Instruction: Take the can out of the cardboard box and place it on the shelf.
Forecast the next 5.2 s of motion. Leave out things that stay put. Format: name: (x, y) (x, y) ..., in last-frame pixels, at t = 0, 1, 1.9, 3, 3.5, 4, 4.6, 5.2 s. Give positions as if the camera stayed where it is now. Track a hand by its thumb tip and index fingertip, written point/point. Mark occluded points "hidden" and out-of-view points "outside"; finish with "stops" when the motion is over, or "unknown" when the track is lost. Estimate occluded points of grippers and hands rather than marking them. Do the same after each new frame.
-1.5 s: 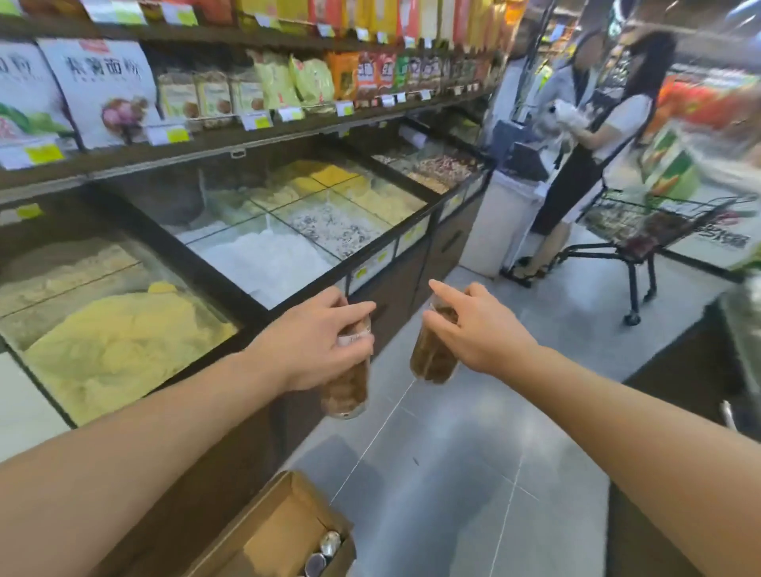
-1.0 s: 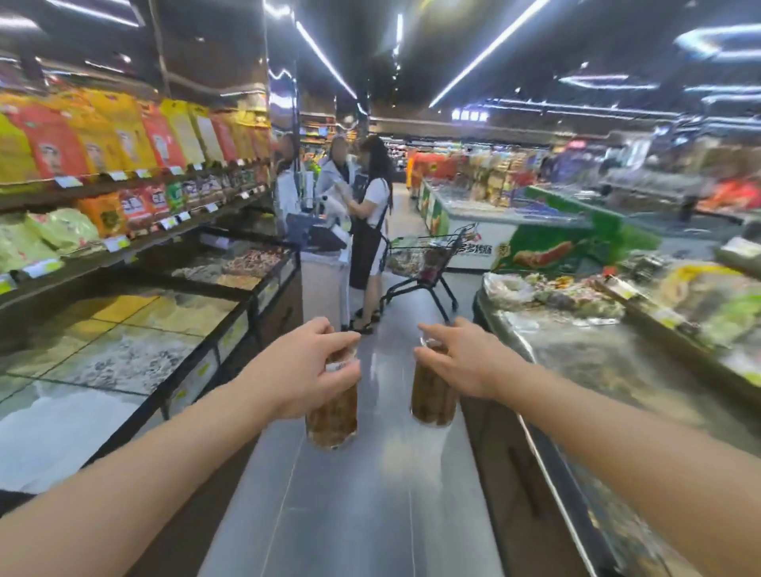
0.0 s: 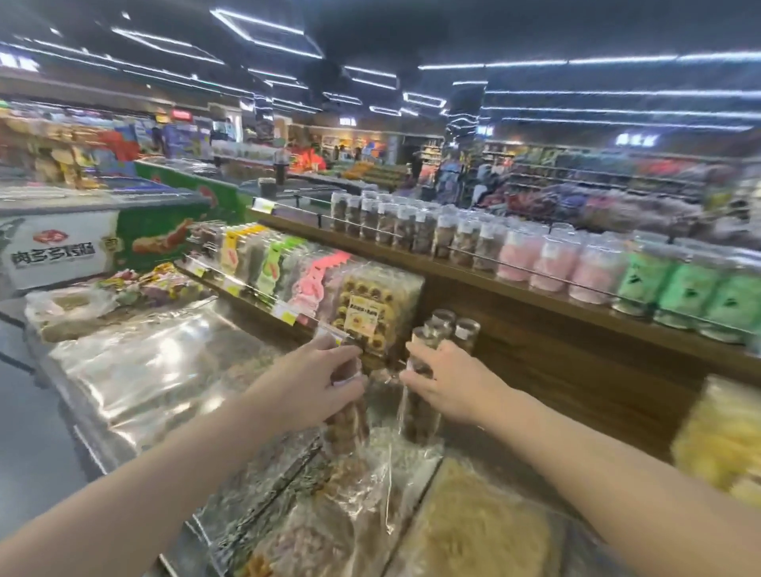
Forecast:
clear can of brown nuts: (346, 410) (460, 338) (457, 309) hidden hidden hidden hidden hidden
clear can of brown nuts: (419, 410) (478, 362) (450, 355) hidden hidden hidden hidden hidden
left hand: (369, 373)/(362, 355) (471, 340)/(481, 326) (449, 314)/(459, 310) (337, 360)/(338, 349) outside unknown
right hand: (401, 370)/(408, 340) (471, 333)/(486, 322) (446, 361)/(462, 334) (385, 356)/(406, 337) (97, 478)/(145, 414) unknown

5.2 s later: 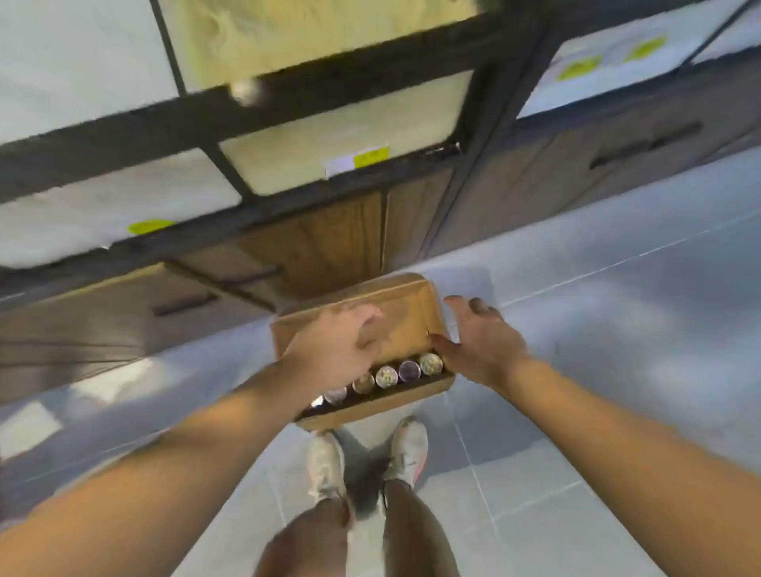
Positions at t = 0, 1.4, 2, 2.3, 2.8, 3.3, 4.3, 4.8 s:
clear can of pale pistachios: (386, 377) (381, 364) (392, 337) (447, 287) hidden hidden hidden hidden
clear can of dark dried fruit: (409, 372) (407, 361) (431, 329) (511, 286) hidden hidden hidden hidden
left hand: (386, 339)/(386, 319) (391, 368)/(387, 353) (400, 334)/(397, 315) (465, 276)/(469, 245) unknown
right hand: (433, 334)/(451, 299) (398, 369)/(400, 338) (419, 336)/(425, 308) (501, 277)/(517, 231) unknown

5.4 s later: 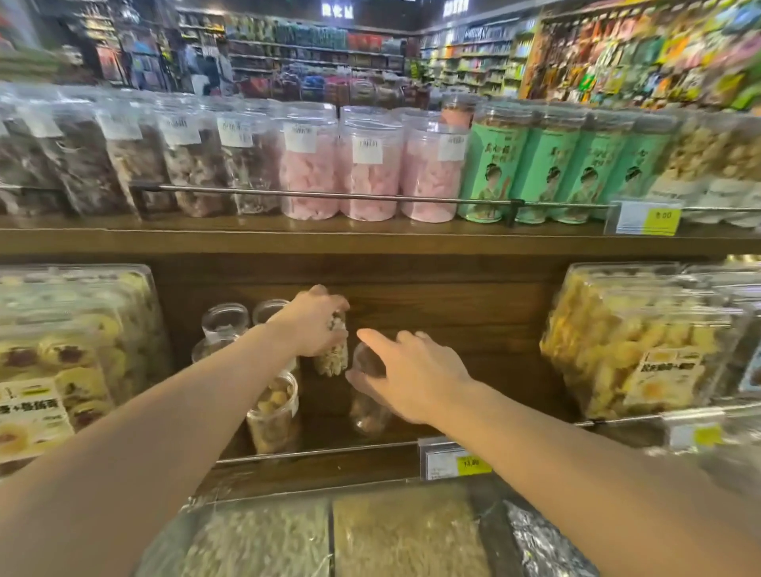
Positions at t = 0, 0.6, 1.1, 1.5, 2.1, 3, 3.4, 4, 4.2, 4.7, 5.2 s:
clear can of pale pistachios: (332, 346) (322, 327) stops
clear can of dark dried fruit: (370, 390) (332, 376) (324, 382) (329, 383) (337, 384) stops
left hand: (345, 331)/(348, 303) (303, 325)/(320, 286) (283, 347)/(300, 305) (252, 386)/(258, 334) unknown
right hand: (350, 368)/(360, 326) (313, 356)/(328, 324) (304, 365)/(326, 317) (314, 390)/(313, 321) unknown

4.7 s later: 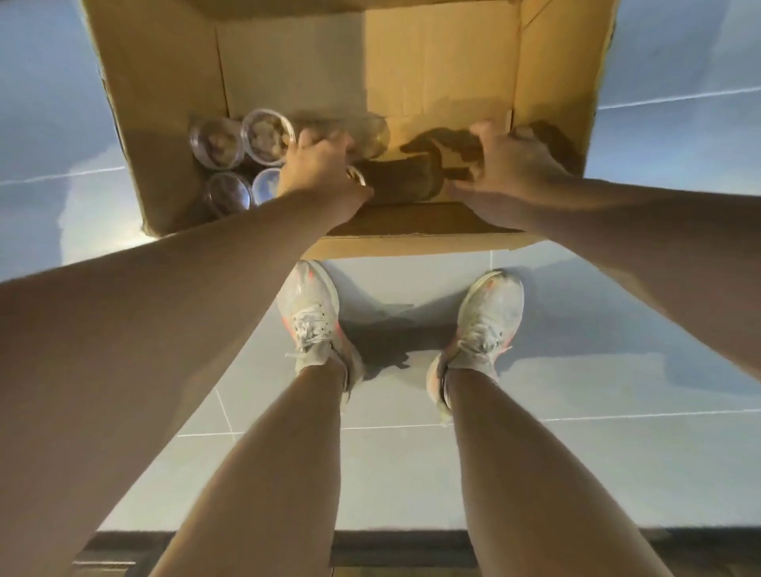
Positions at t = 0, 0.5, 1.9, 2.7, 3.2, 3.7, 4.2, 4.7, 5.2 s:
clear can of pale pistachios: (492, 181) (474, 178) hidden hidden hidden hidden hidden hidden hidden
right hand: (444, 180)/(473, 126) (480, 199)/(490, 157) unknown

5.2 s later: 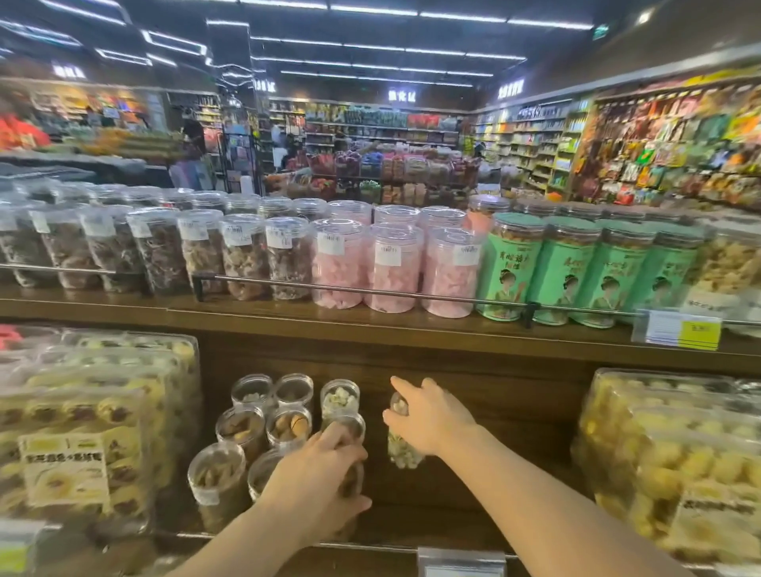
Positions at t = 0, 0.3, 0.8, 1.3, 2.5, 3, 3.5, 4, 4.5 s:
clear can of brown snacks: (346, 488) (344, 486) (340, 492) (333, 509) stops
left hand: (375, 493)/(374, 442) (368, 491)/(371, 445) (361, 518)/(372, 450) outside/(289, 535) unknown
right hand: (385, 408)/(393, 373) (379, 406)/(387, 379) (376, 409)/(391, 372) (365, 475)/(388, 404) unknown

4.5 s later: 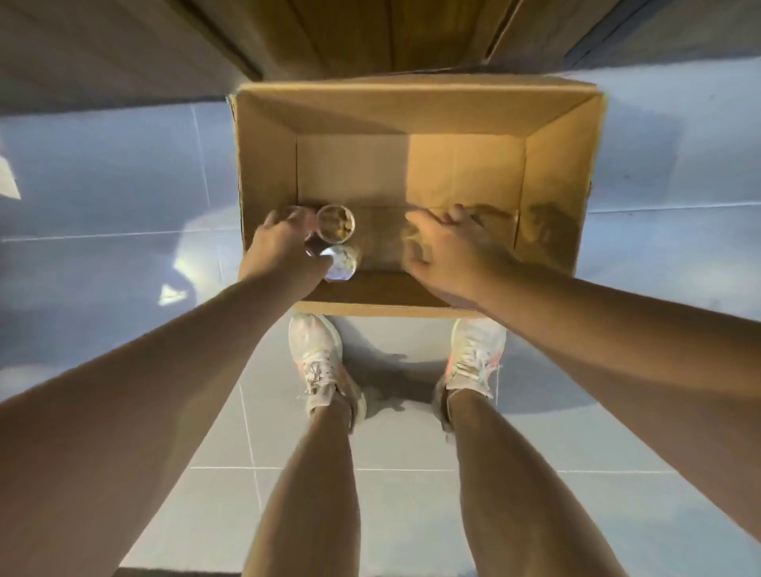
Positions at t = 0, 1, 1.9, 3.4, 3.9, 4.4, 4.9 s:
clear can of brown nuts: (297, 221) (300, 222) (568, 54) hidden hidden hidden hidden
clear can of round nuts: (335, 224) (412, 217) hidden hidden hidden hidden hidden
left hand: (331, 255)/(325, 221) (326, 235)/(319, 209) (578, 121)/outside unknown
right hand: (403, 252)/(410, 206) (425, 247)/(435, 204) (718, 152)/outside unknown

